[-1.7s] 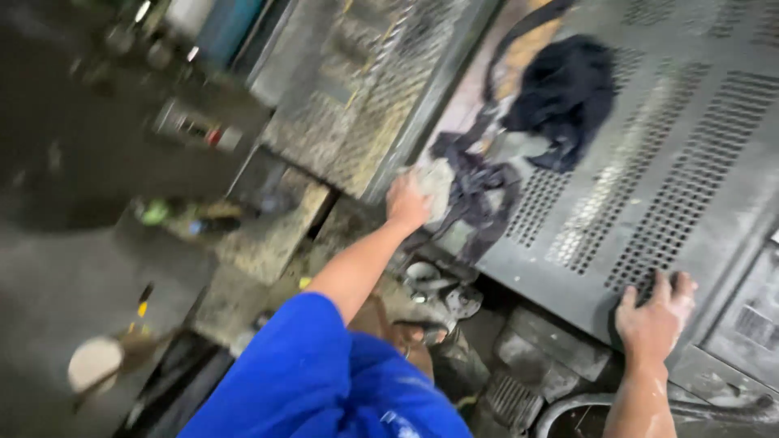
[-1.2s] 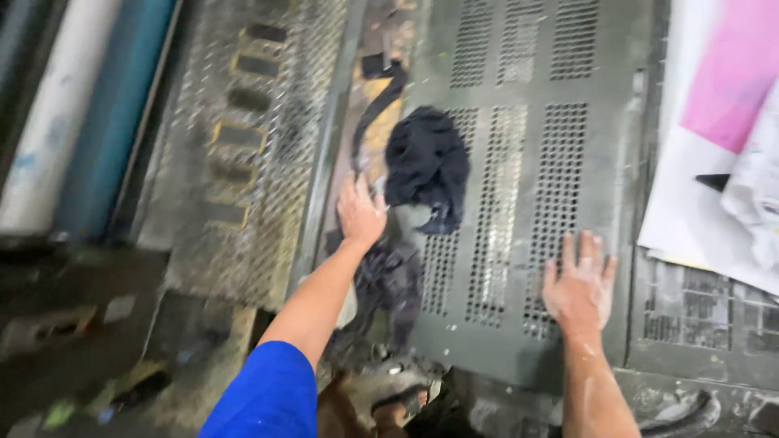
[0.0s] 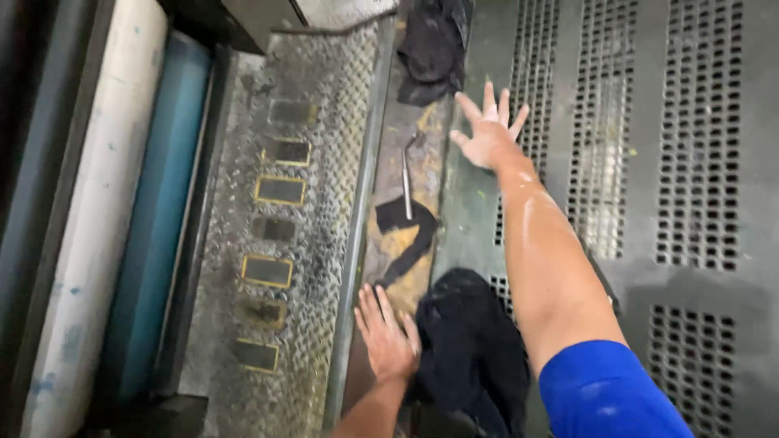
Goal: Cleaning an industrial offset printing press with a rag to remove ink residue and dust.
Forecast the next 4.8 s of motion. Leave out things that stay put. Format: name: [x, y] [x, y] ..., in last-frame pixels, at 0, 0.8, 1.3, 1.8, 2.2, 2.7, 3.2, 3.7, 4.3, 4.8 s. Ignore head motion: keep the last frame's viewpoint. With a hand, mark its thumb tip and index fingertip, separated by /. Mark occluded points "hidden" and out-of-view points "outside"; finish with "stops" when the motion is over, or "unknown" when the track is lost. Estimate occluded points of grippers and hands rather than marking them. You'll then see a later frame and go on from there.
black cloth with yellow print: [432, 49] [520, 119] outside hidden hidden hidden hidden hidden hidden hidden
left hand: [407, 312]/[377, 285] [408, 303]/[380, 276] [419, 306]/[389, 279] outside outside unknown
right hand: [453, 132]/[461, 89] [600, 72]/[614, 54] outside unknown

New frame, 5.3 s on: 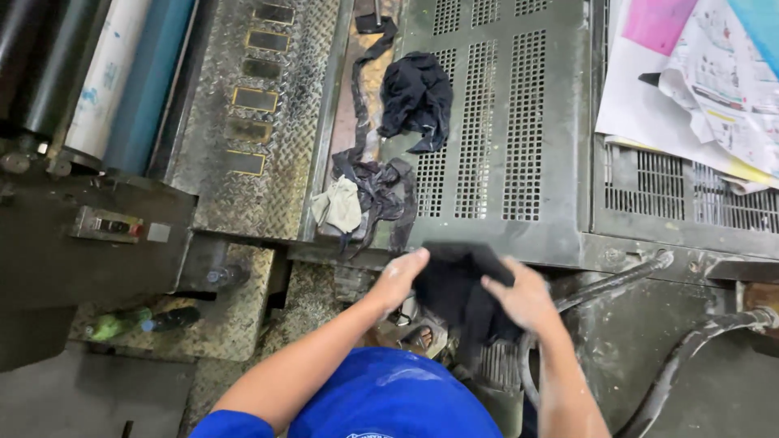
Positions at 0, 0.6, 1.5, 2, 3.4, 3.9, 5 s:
black cloth with yellow print: [465, 292] [614, 178] stops
tattered dark gray rag: [380, 192] [395, 184] [506, 90] [547, 144] [636, 312] [589, 353] [591, 334]
left hand: [426, 256]/[432, 262] [392, 187]/[360, 137] [474, 87]/[488, 38] [534, 143]/[545, 97] [463, 310]/[472, 295] [461, 293]/[468, 280] [463, 316]/[481, 305]
right hand: [484, 279]/[494, 261] [525, 264]/[556, 244] [477, 261]/[541, 219] [482, 268]/[477, 251] [607, 318]/[657, 319] [571, 368]/[605, 347] [568, 342]/[588, 323]

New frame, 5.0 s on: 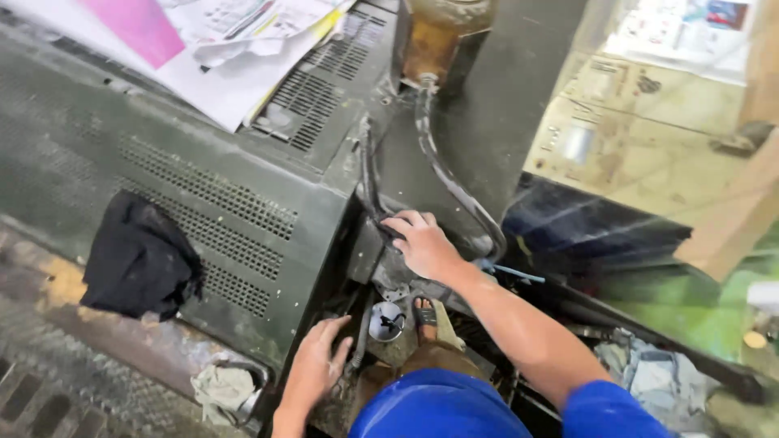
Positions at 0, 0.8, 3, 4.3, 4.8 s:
tattered dark gray rag: [392, 229] [510, 93] hidden [500, 119] [534, 113]
left hand: [348, 340]/[345, 318] [432, 190]/[434, 163] [451, 130]/[437, 109] [447, 146]/[431, 125] [449, 146]/[426, 124]
right hand: [400, 244]/[387, 223] [499, 115]/[496, 97] outside [511, 124]/[510, 110] [527, 131]/[533, 115]

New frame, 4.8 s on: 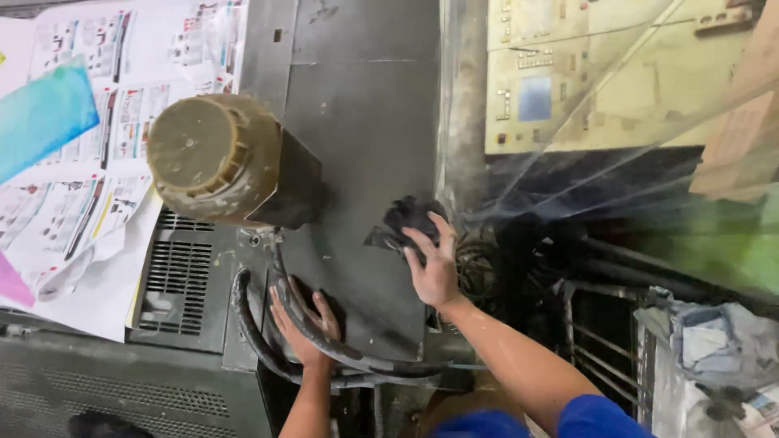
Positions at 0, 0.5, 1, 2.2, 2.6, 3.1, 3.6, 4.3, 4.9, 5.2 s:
tattered dark gray rag: [409, 225] [437, 201] [435, 254] [234, 12] [243, 144] [365, 202] [373, 196] [362, 281] [371, 277] [366, 206]
left hand: [320, 294]/[288, 276] [319, 289]/[286, 273] [316, 295]/[283, 278] [305, 183]/[194, 127] [285, 164]/[165, 119] [295, 176]/[202, 136] [349, 299]/[328, 280] [349, 309]/[316, 283] [350, 288]/[325, 266] [347, 286]/[311, 264]
right hand: [407, 249]/[407, 229] [432, 220]/[439, 208] [430, 265]/[434, 258] [253, 50]/[251, 23] [264, 185]/[250, 171] [373, 185]/[378, 168] [371, 222]/[371, 191] [374, 293]/[347, 272] [402, 285]/[376, 266] [367, 241]/[354, 215]

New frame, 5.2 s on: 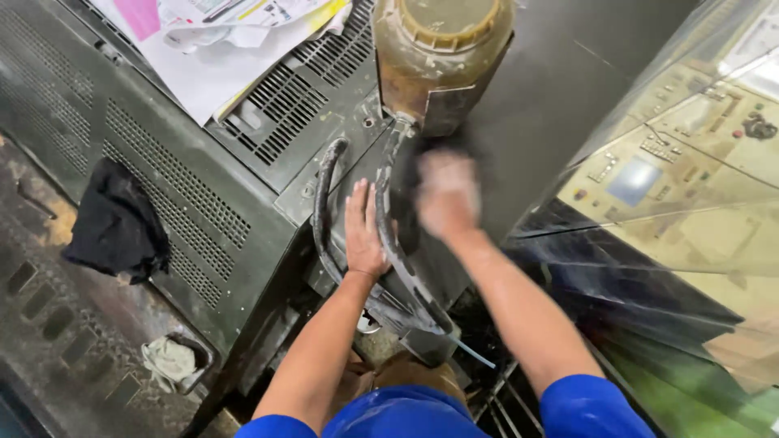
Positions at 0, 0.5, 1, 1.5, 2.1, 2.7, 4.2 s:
tattered dark gray rag: [441, 158] [340, 194] [444, 213] [448, 151] [310, 96] [269, 169] [334, 245]
left hand: [394, 221]/[373, 186] [373, 298]/[372, 265] [300, 356]/[293, 338] [280, 242]/[256, 228] [264, 199]/[223, 194] [241, 208]/[222, 197] [256, 199]/[216, 190]
right hand: [424, 191]/[425, 161] [356, 223]/[339, 199] [447, 238]/[453, 209] [437, 165]/[461, 137] [314, 126]/[319, 91] [272, 201]/[261, 172] [341, 272]/[319, 246]

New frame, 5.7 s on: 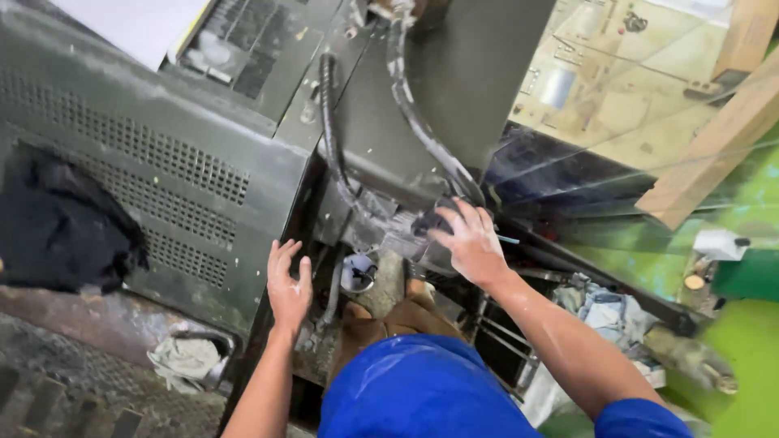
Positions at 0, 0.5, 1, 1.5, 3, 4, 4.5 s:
tattered dark gray rag: [441, 219] [518, 149] [463, 155] [437, 137] [345, 266] [342, 220] [361, 234]
left hand: [305, 260]/[297, 245] [405, 169]/[392, 137] [432, 133]/[426, 94] [415, 179]/[418, 142] [325, 264]/[347, 251] [381, 226]/[354, 211] [397, 243]/[396, 220]
right hand: [453, 245]/[432, 234] [509, 160]/[513, 150] [472, 145]/[457, 156] [447, 177]/[437, 150] [354, 292]/[335, 269] [382, 121]/[376, 106] [383, 117]/[377, 102]

